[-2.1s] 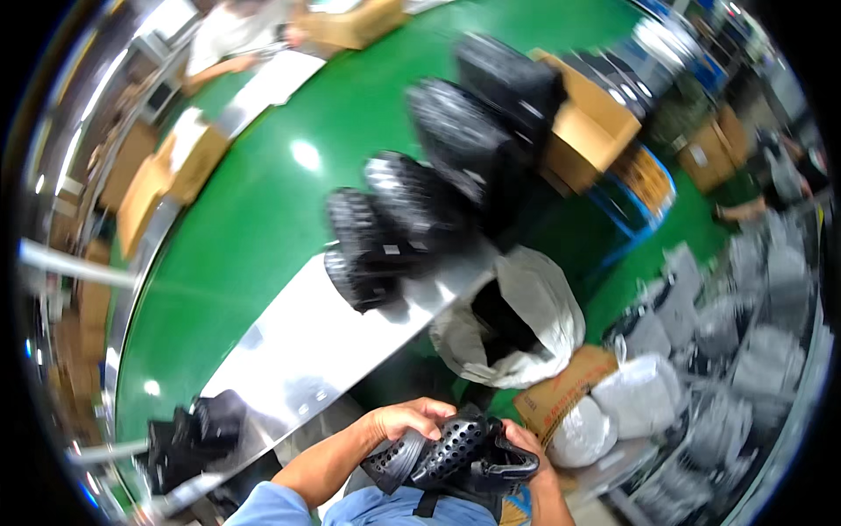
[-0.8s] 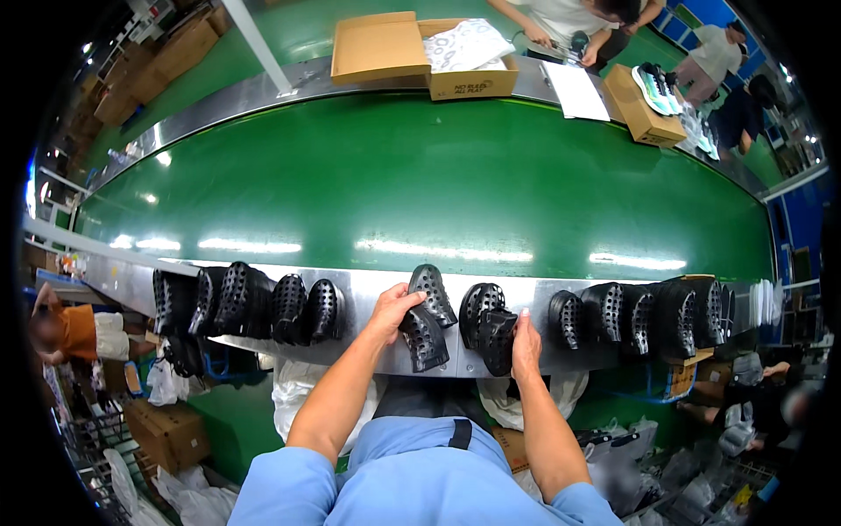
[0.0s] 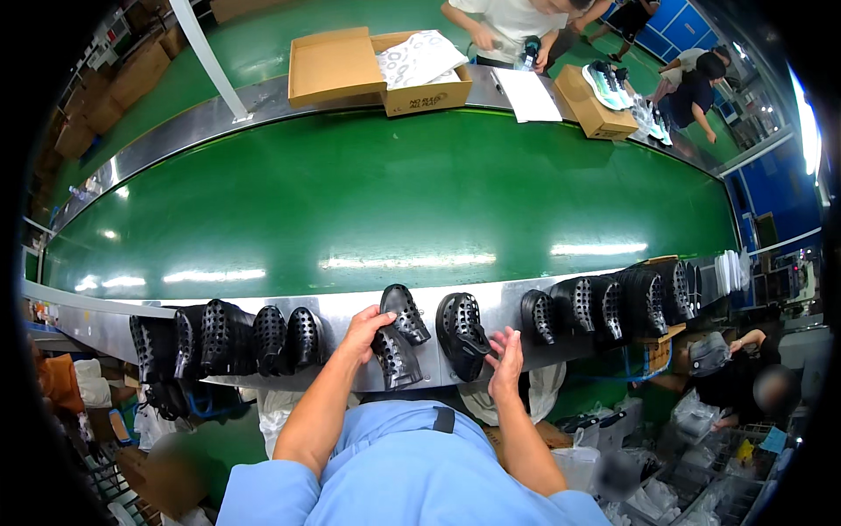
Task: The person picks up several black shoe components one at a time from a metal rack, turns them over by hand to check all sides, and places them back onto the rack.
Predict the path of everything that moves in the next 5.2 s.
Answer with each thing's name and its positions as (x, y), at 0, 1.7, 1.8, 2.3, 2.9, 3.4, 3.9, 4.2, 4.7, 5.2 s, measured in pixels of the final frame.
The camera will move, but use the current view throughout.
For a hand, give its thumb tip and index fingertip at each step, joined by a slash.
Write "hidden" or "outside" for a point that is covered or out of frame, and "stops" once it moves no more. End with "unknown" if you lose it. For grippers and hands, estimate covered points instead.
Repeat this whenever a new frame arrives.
black perforated shoe insert stack: (396, 356) (420, 384) (420, 385) (389, 396) (334, 442) (279, 456) (280, 429) (269, 439) (347, 389) (410, 366)
black perforated shoe insert stack: (470, 355) (493, 360) (496, 360) (467, 334) (376, 354) (289, 338) (219, 338) (214, 331) stops
left hand: (393, 314)/(394, 312) (466, 367)/(469, 359) (465, 368)/(468, 359) (442, 345)/(448, 327) (337, 383)/(354, 349) (262, 400)/(235, 393) (257, 371)/(219, 366) (245, 384)/(220, 379) (283, 340)/(311, 344) (385, 334)/(403, 324)
right hand: (520, 333)/(506, 328) (488, 387)/(510, 350) (489, 387)/(512, 348) (474, 372)/(472, 320) (429, 350)/(420, 323) (310, 293)/(298, 287) (220, 302)/(219, 282) (239, 300)/(237, 284) (368, 426)/(365, 360) (444, 369)/(442, 350)

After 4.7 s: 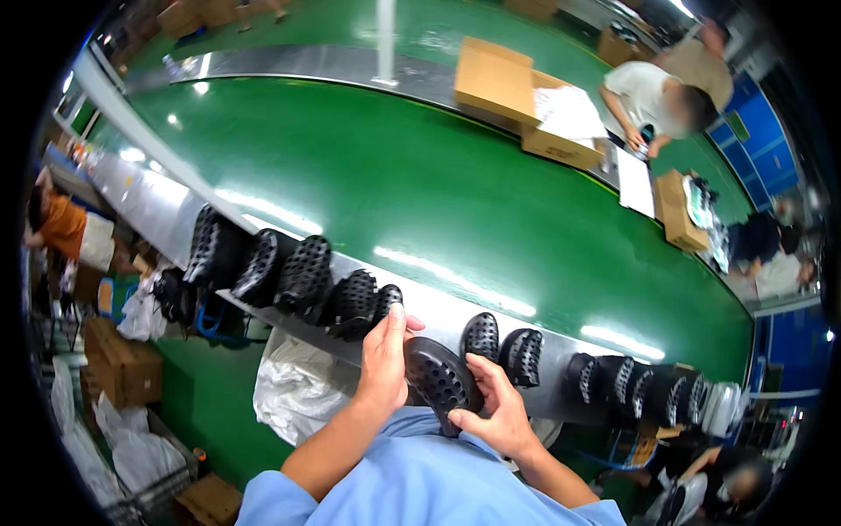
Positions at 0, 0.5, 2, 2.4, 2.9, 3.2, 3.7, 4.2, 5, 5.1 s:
black perforated shoe insert stack: (442, 380) (489, 378) (505, 401) stops
left hand: (397, 312)/(420, 326) (483, 342)/(495, 340) (493, 353)/(493, 374) (491, 356)/(493, 376) (492, 353)/(493, 376) (494, 352)/(493, 374) (499, 354)/(496, 375) (498, 349)/(495, 375) (506, 357)/(503, 372) (510, 355)/(508, 369)
right hand: (450, 420)/(464, 359) (517, 391)/(514, 374) (514, 420)/(488, 408) (512, 420)/(488, 410) (511, 418)/(489, 407) (510, 416)/(489, 406) (521, 412)/(496, 398) (510, 420)/(507, 398) (525, 420)/(514, 399) (532, 418)/(514, 400)

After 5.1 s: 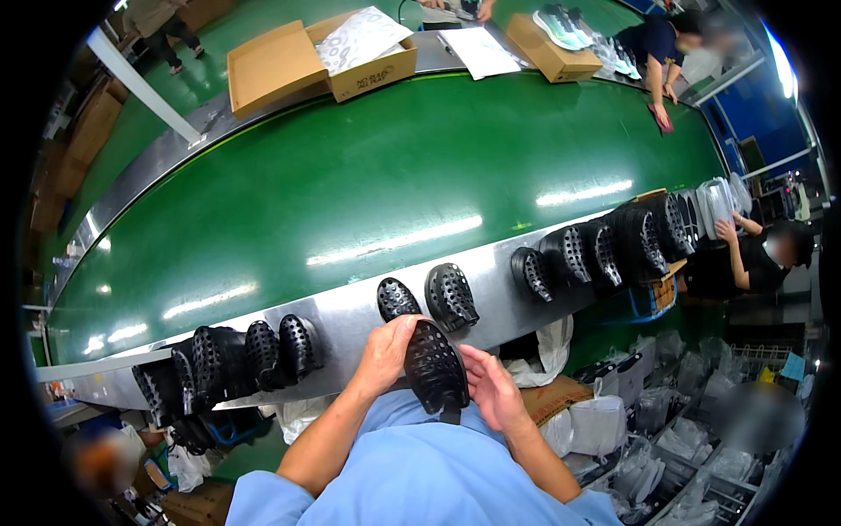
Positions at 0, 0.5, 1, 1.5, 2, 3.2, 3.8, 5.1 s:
black perforated shoe insert stack: (435, 368) (404, 362) (397, 348) (317, 390) (196, 364) (204, 379) (198, 362) (198, 362)
left hand: (412, 318)/(429, 326) (380, 298)/(415, 298) (404, 335)/(391, 306) (313, 390)/(308, 364) (264, 394)/(224, 404) (266, 388)/(237, 397) (264, 385)/(233, 395) (294, 424)/(288, 419)
right hand: (482, 363)/(458, 350) (451, 370)/(408, 350) (420, 372)/(437, 318) (340, 331)/(335, 319) (186, 321)/(203, 308) (304, 326)/(309, 300) (272, 355)/(280, 341) (474, 300)/(495, 286)

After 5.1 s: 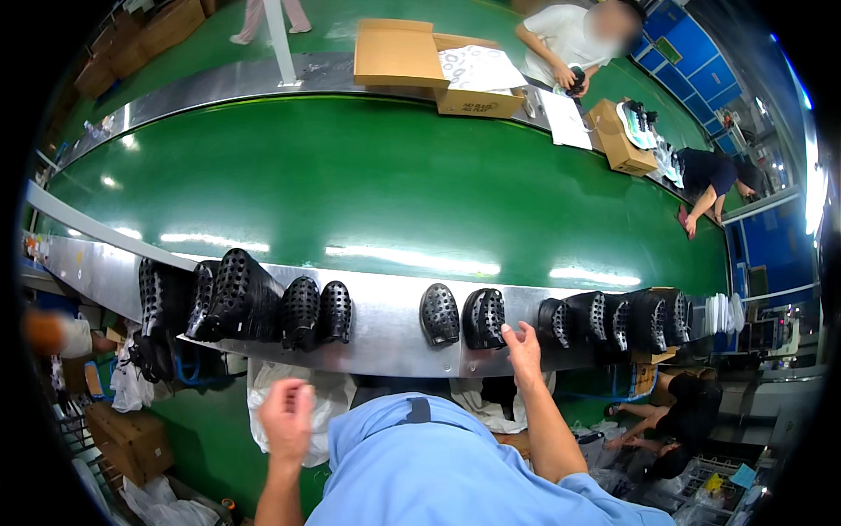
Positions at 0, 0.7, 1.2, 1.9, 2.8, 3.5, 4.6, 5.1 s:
black perforated shoe insert stack: (439, 314) (445, 313) (449, 315) (473, 311) (540, 294) stops
black perforated shoe insert stack: (481, 320) (481, 320) (486, 319) (483, 317) (487, 319) (494, 320) (440, 326) (434, 323)
black perforated shoe insert: hidden hidden (491, 316) (518, 322) (511, 326) stops
left hand: (310, 387)/(303, 380) (436, 303)/(418, 287) (431, 305)/(425, 295) (448, 290)/(449, 278) (491, 309)/(491, 286) (507, 295)/(499, 279) (449, 314)/(429, 292) (433, 303)/(428, 292)
right hand: (503, 329)/(519, 324) (432, 348)/(457, 325) (498, 347)/(515, 338) (515, 355)/(531, 349) (492, 355)/(496, 346) (486, 348)/(489, 342) (434, 347)/(449, 344) (433, 354)/(451, 346)

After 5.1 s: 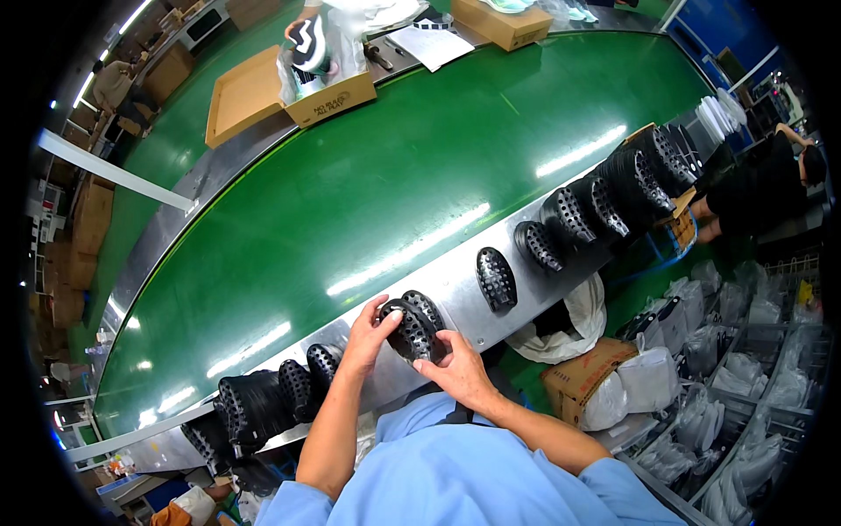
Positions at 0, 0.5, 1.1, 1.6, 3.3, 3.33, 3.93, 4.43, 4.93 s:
black perforated shoe insert stack: (424, 310) (419, 316) (446, 310) (488, 273) (454, 332) (454, 334) (462, 319) (464, 316) (458, 311)
black perforated shoe insert stack: (407, 331) (387, 349) (404, 336) (367, 299) (429, 342) (429, 344) (416, 340) (394, 338) (403, 333)
left hand: (395, 314)/(391, 302) (372, 325)/(364, 317) (376, 316)/(378, 316) (372, 304)/(387, 304) (428, 324)/(415, 295) (427, 322)/(416, 297) (400, 318)/(394, 295) (373, 317)/(370, 295) (379, 316)/(375, 294)
right hand: (419, 363)/(440, 339) (422, 343)/(450, 322) (454, 323)/(469, 306) (514, 274)/(483, 282) (468, 334)/(457, 334) (469, 331)/(456, 338) (490, 312)/(460, 322) (500, 310)/(457, 322) (490, 308)/(458, 315)

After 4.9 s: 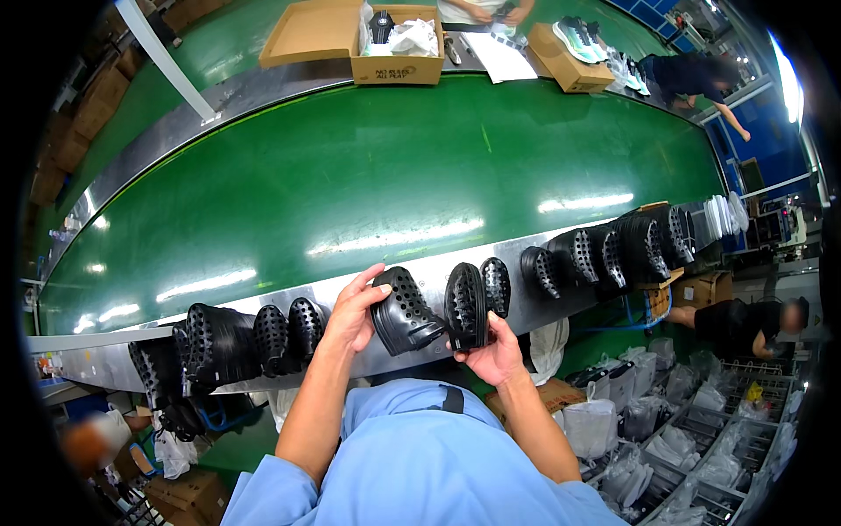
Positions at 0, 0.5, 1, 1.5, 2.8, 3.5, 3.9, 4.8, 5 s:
black perforated shoe insert stack: (465, 306) (456, 298) (462, 303) (467, 338) (460, 339) (450, 341) (448, 361) stops
black perforated shoe insert stack: (403, 312) (393, 308) (405, 312) (417, 341) (410, 349) (406, 361) (416, 375) stops
left hand: (386, 288)/(383, 266) (362, 295)/(376, 265) (389, 298)/(386, 271) (414, 318)/(426, 309) (408, 324)/(418, 314) (426, 313)/(420, 325) (433, 331)/(431, 344) (428, 313)/(430, 339) (426, 313)/(428, 339)
right hand: (494, 312)/(461, 310) (465, 306)/(460, 309) (485, 311)/(458, 310) (496, 337)/(447, 342) (484, 342)/(442, 346) (478, 337)/(437, 344) (485, 346)/(453, 355) (466, 364)/(454, 354) (465, 365)/(454, 355)

